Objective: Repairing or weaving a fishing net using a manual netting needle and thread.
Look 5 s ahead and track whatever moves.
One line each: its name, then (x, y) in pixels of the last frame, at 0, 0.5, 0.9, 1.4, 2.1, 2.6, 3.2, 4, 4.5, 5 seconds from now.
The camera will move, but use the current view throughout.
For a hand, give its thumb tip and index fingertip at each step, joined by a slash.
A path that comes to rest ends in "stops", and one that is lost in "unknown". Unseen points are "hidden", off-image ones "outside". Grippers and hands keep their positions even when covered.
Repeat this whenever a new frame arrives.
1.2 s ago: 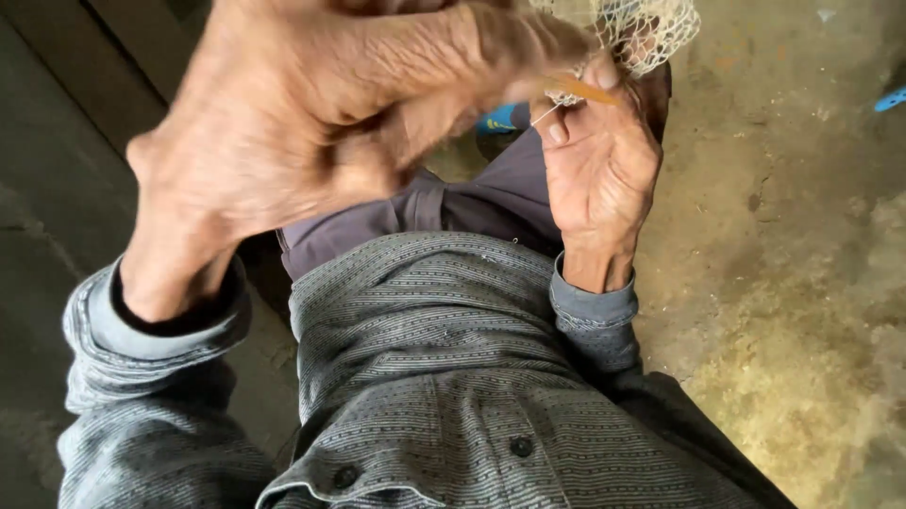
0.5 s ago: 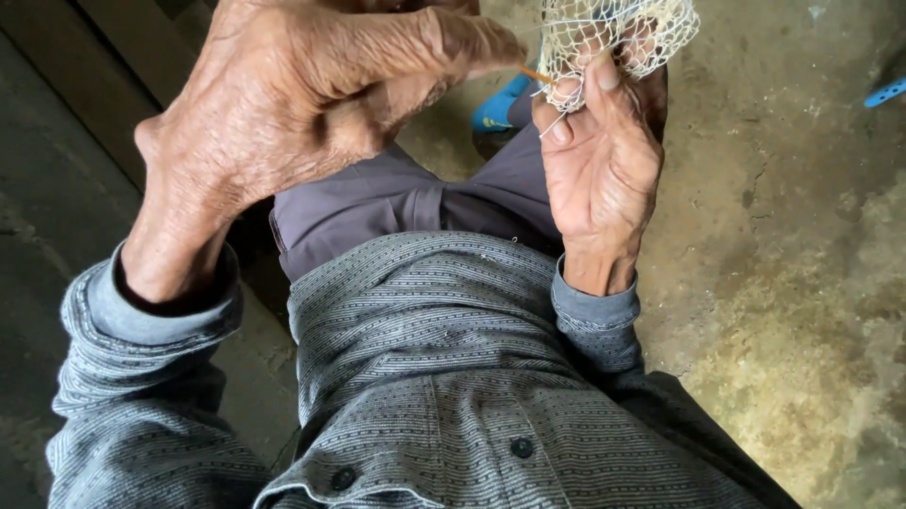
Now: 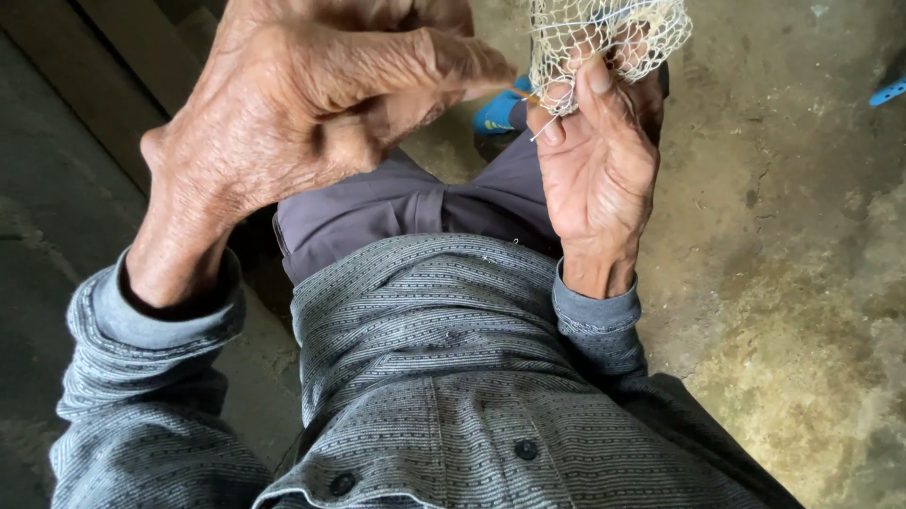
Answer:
wooden netting needle: (515, 92) (496, 104) (527, 136) (519, 134) (512, 124) (517, 131) (510, 125) (505, 120) (498, 120) (508, 132)
left hand: (465, 79)/(508, 76) (479, 121)/(484, 93) (506, 169)/(512, 138) (506, 161)/(513, 147) (499, 150)/(503, 141) (507, 156)/(509, 143) (494, 150)/(504, 133) (493, 144)/(499, 134) (487, 145)/(493, 129) (494, 158)/(499, 143)
right hand: (584, 83)/(605, 80) (600, 76)/(620, 66) (593, 87)/(627, 49) (591, 84)/(622, 63) (587, 81)/(617, 58) (584, 83)/(626, 49) (586, 82)/(622, 51) (580, 88)/(622, 60) (582, 84)/(617, 68) (580, 84)/(613, 70)

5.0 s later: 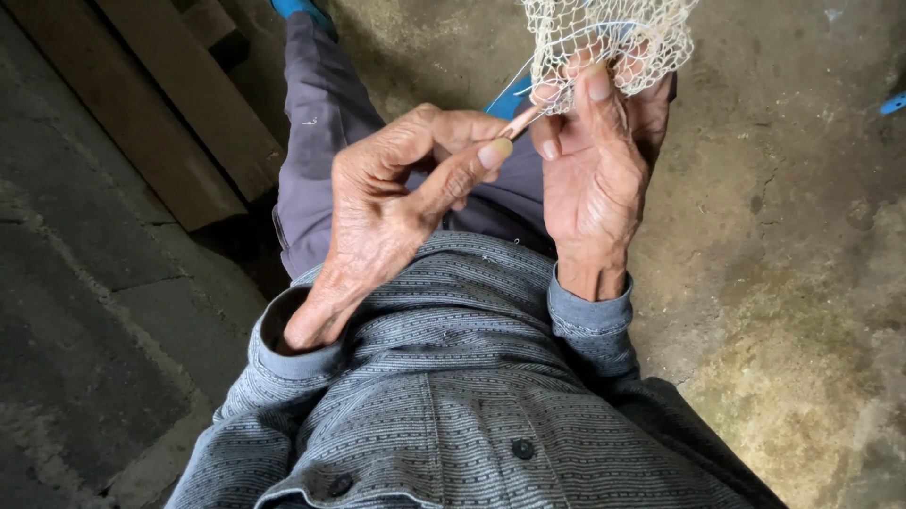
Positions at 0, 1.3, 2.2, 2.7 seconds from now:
white fishing net: (607, 42) (597, 37) (561, 41) (571, 45)
left hand: (498, 155)/(504, 140) (506, 147)/(512, 119) (478, 126)/(502, 102) (273, 30)/(271, 41)
right hand: (589, 82)/(623, 69) (575, 82)/(613, 56) (522, 98)/(590, 49) (539, 86)/(586, 74)

